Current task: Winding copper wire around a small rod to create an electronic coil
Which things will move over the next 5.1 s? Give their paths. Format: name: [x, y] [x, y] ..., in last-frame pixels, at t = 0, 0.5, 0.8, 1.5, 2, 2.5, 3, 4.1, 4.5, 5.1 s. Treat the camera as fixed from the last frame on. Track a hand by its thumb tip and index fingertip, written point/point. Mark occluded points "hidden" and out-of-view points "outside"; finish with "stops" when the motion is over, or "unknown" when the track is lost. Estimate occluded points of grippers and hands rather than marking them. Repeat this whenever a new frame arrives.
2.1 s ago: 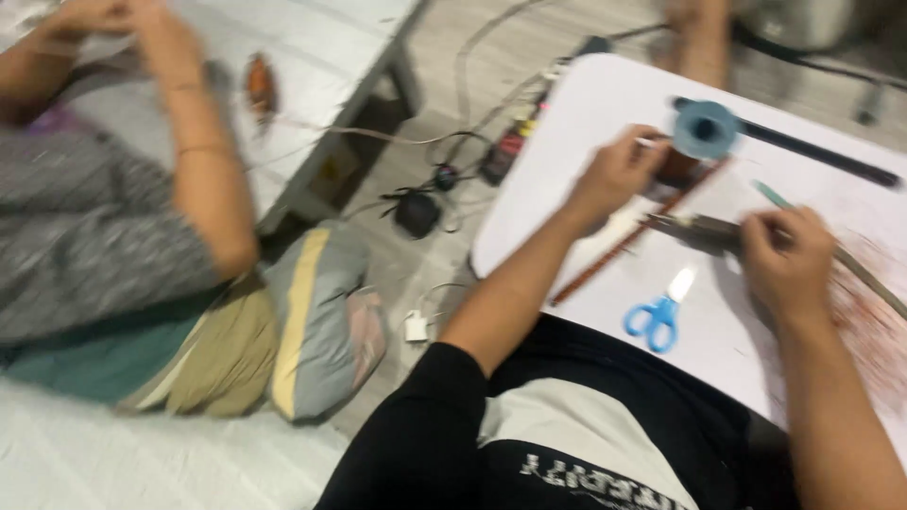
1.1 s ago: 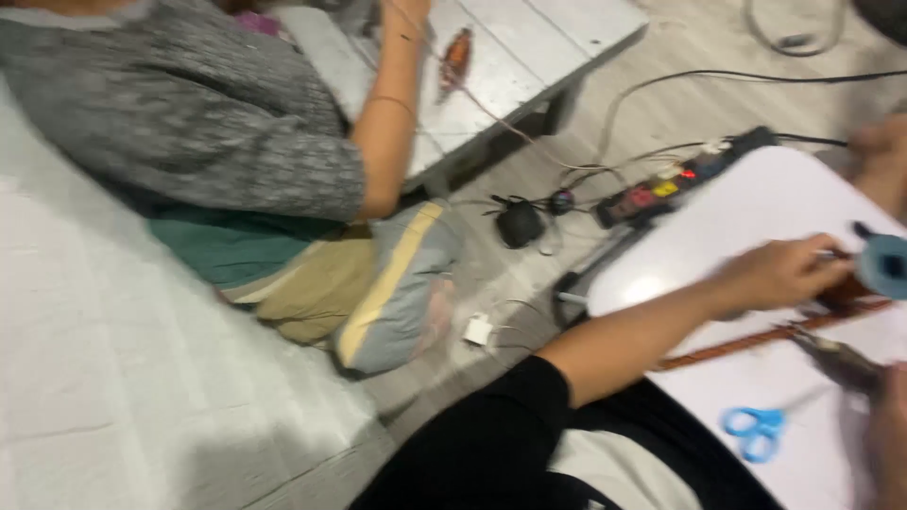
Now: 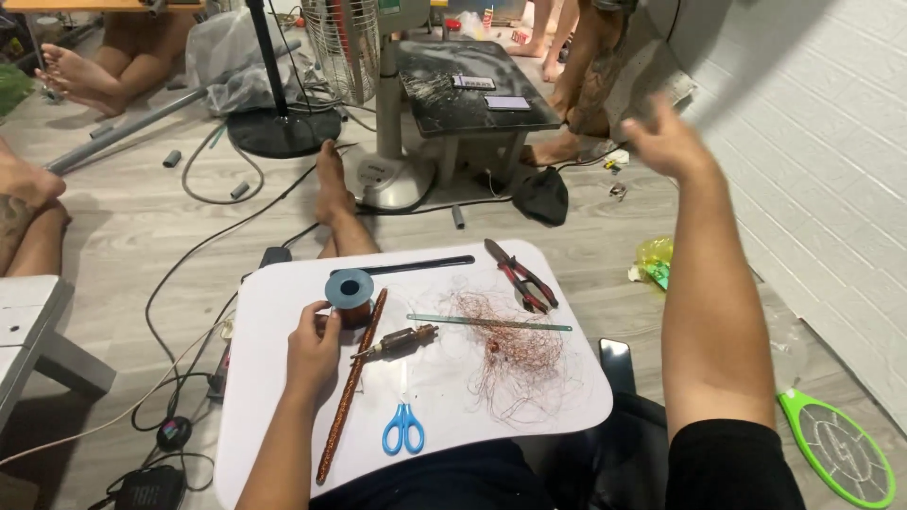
left hand: [334, 316]/[332, 307] [349, 314]/[348, 302] [352, 313]/[350, 301] [356, 297]/[355, 285] [355, 292]/[351, 281] [352, 295]/[349, 284] [352, 299]/[349, 289] [352, 295]/[348, 281] [347, 299]/[337, 282] [365, 320]/[373, 314]
right hand: [628, 122]/[652, 95] [685, 70]/[745, 40] [653, 110]/[732, 44] [790, 129]/[760, 153] [460, 275]/[469, 287] [459, 287]/[462, 294] [458, 293]/[457, 292] [461, 291]/[453, 286] [457, 290]/[448, 287] [442, 298]/[439, 306]

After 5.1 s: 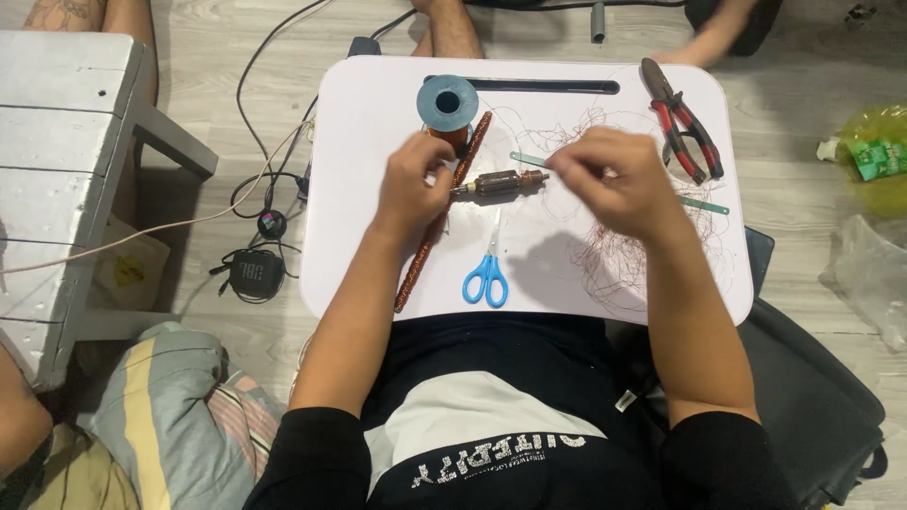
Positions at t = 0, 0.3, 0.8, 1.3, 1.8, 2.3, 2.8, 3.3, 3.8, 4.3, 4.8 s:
small metal motor armature with copper windings: [497, 184] [501, 188] [509, 188] [506, 188] [472, 173] [474, 158] [472, 169] [450, 156] [454, 157] [451, 155] [459, 161]
left hand: [446, 170]/[458, 163] [499, 206]/[506, 174] [504, 203]/[513, 170] [502, 204]/[511, 172] [475, 185]/[483, 156] [466, 164]/[484, 119] [490, 180]/[494, 144] [464, 161]/[466, 134] [477, 160]/[473, 134] [476, 167]/[461, 126] [483, 184]/[468, 133]
right hand: [557, 156]/[549, 167] [531, 155]/[524, 164] [543, 148]/[531, 158] [534, 158]/[528, 166] [544, 172]/[519, 145] [507, 170]/[502, 170] [510, 151]/[506, 151] [525, 145]/[514, 140] [481, 177]/[493, 146] [483, 175]/[493, 160] [497, 173]/[502, 171]

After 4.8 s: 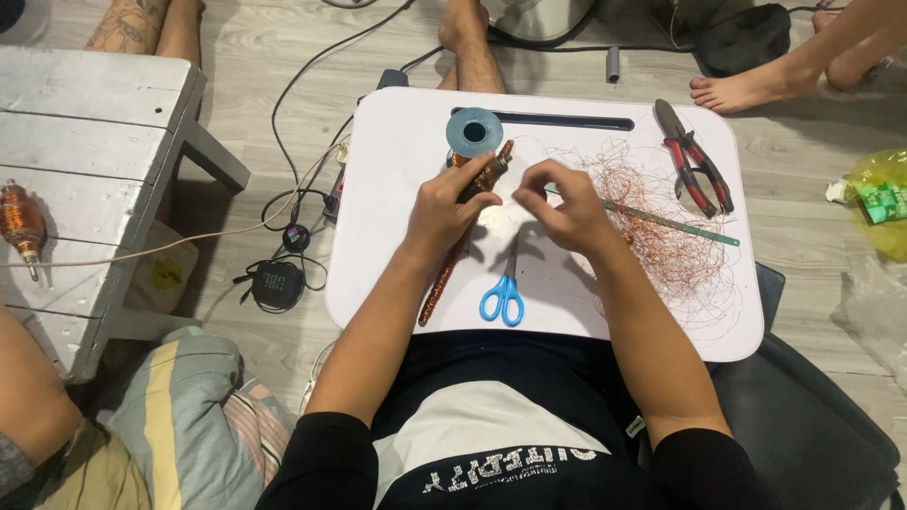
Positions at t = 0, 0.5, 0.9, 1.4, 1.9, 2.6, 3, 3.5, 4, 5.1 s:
small metal motor armature with copper windings: [480, 178] [469, 177] [469, 174] [474, 175] [481, 187] [451, 158] [461, 163] [476, 178] [485, 181] [462, 170]
left hand: [504, 199]/[492, 152] [493, 184]/[490, 157] [484, 174]/[484, 156] [494, 175]/[495, 159] [505, 193]/[501, 173] [463, 157]/[467, 136] [477, 164]/[477, 142] [497, 181]/[496, 158] [503, 186]/[505, 157] [475, 168]/[481, 144]
right hand: [518, 190]/[522, 189] [551, 154]/[547, 145] [536, 182]/[513, 145] [503, 180]/[507, 167] [519, 173]/[521, 179] [558, 150]/[557, 150] [553, 166]/[537, 144] [499, 186]/[507, 183] [506, 187]/[513, 189] [551, 163]/[545, 149]

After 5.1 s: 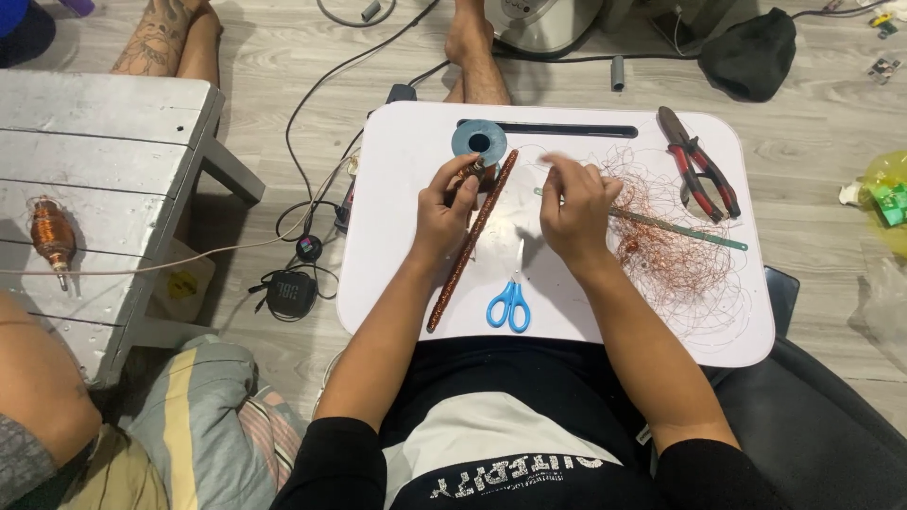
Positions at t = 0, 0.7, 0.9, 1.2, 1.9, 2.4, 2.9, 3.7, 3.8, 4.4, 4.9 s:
small metal motor armature with copper windings: [462, 180] [477, 186] [478, 186] [473, 191] [478, 191] [474, 192] [477, 191] [484, 195] [483, 194] [485, 206] [485, 210]
left hand: [475, 178]/[480, 155] [492, 189]/[494, 166] [493, 190]/[494, 170] [488, 189]/[493, 170] [494, 184]/[498, 170] [485, 187]/[495, 171] [468, 174]/[482, 170] [475, 174]/[483, 174] [474, 174]/[482, 173] [480, 173]/[483, 176] [489, 184]/[485, 183]
right hand: [550, 172]/[543, 158] [500, 196]/[502, 158] [506, 187]/[501, 172] [526, 179]/[517, 160] [496, 193]/[500, 196] [531, 175]/[516, 166] [508, 186]/[510, 184] [503, 193]/[500, 188] [507, 192]/[500, 188] [508, 185]/[499, 177] [504, 187]/[504, 185]

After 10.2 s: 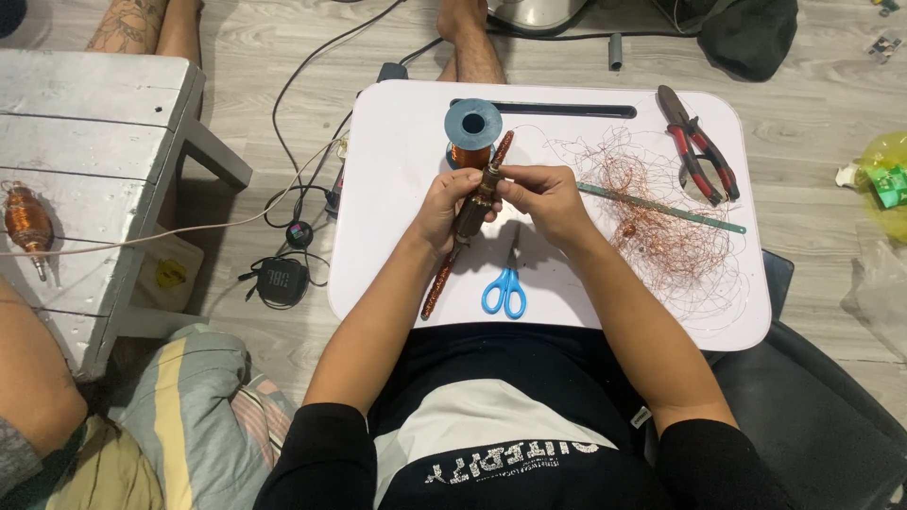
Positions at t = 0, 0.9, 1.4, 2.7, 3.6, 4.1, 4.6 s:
small metal motor armature with copper windings: [475, 208] [484, 199] [480, 198] [492, 192] [485, 199] [481, 209] [488, 209]
left hand: [478, 174]/[488, 184] [489, 175]/[490, 179] [480, 172]/[487, 174] [499, 173]/[491, 182] [485, 170]/[485, 178] [481, 172]/[482, 180] [490, 174]/[503, 189]

